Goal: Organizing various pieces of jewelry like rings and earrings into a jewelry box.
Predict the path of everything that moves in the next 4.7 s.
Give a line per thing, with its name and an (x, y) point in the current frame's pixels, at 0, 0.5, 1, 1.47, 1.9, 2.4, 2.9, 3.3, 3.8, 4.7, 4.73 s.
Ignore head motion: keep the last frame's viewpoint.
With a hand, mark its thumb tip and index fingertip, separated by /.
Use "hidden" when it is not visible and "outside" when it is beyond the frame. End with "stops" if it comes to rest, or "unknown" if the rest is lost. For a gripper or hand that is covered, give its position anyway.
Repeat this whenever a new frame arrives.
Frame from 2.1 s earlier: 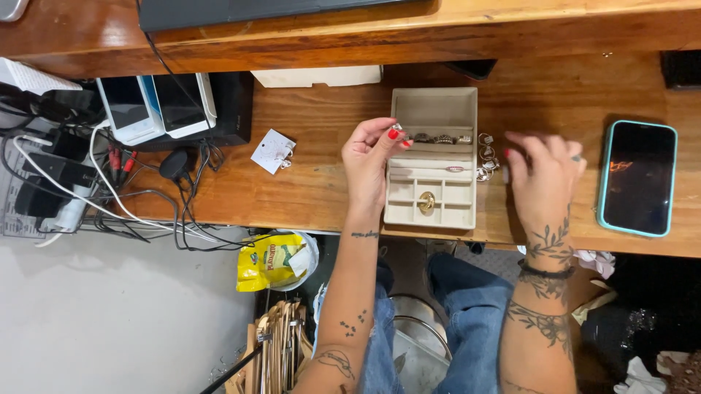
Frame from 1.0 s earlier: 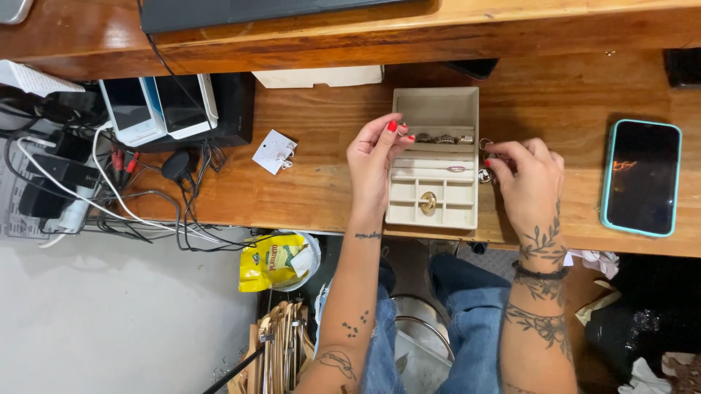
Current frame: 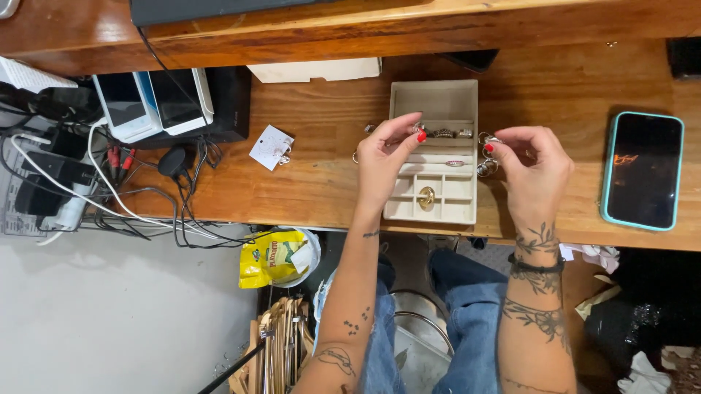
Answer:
small silver ring with stone: (418, 128) (418, 132) (416, 134) (421, 140) (422, 149) (418, 152) stops
ornate silver ring: (491, 140) (489, 134) (478, 135) (439, 151) (428, 154) (434, 157) stops
thin ring with pink stone: hidden hidden hidden hidden hidden hidden hidden (377, 140) (378, 139) (402, 157) (402, 157)
left hand: (421, 136)/(419, 117) (420, 139)/(420, 121) (412, 137)/(419, 126) (419, 143)/(426, 132) (419, 150)/(428, 144) (412, 155)/(420, 134) (416, 160)/(423, 157) (360, 135)/(367, 120) (379, 145)/(369, 133) (403, 161)/(397, 161) (404, 161)/(399, 160)
right hand: (491, 141)/(500, 136) (494, 137)/(502, 116) (487, 138)/(485, 126) (447, 152)/(445, 144) (434, 156)/(431, 154) (539, 125)/(534, 118) (544, 125)/(540, 122) (570, 124)/(561, 120) (552, 123)/(543, 122) (541, 123)/(533, 121) (541, 123)/(533, 122)

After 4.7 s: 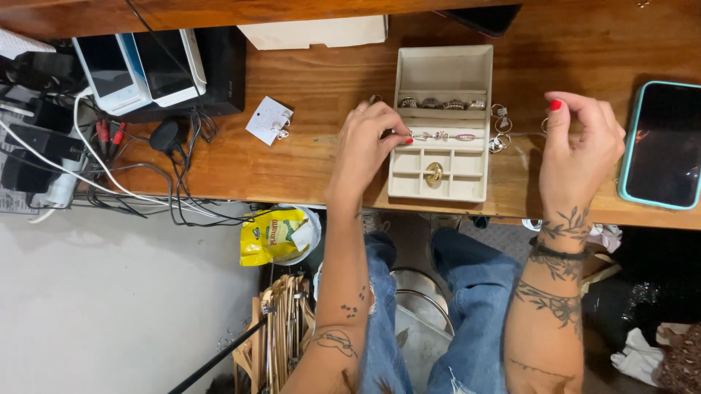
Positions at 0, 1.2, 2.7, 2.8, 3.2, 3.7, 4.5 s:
thin silver ring: hidden (360, 124) (412, 124) (412, 124) stops
silver ring with white stones: (498, 142) (534, 116) (464, 127) stops
left hand: (408, 140)/(403, 139) (359, 126)/(357, 125) (411, 123)/(413, 123) (410, 123)/(411, 126) (409, 130)/(411, 128) (403, 129)/(409, 130) (407, 114)/(409, 115)
right hand: (560, 98)/(551, 97) (525, 115)/(539, 110) (473, 124)/(464, 128) (481, 126)/(468, 126) (476, 130)/(471, 127) (545, 114)/(543, 103) (503, 118)/(507, 121)

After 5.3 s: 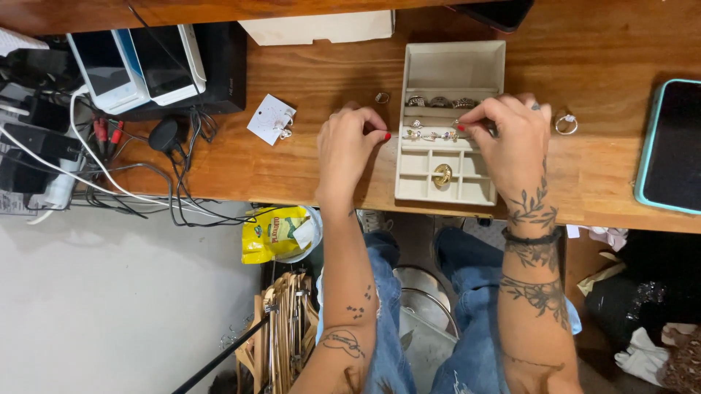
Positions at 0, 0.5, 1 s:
thin metal ring: (389, 131) (440, 108) (452, 110)
left hand: (385, 136)/(383, 132) (442, 113)/(445, 105) (450, 117)/(455, 104)

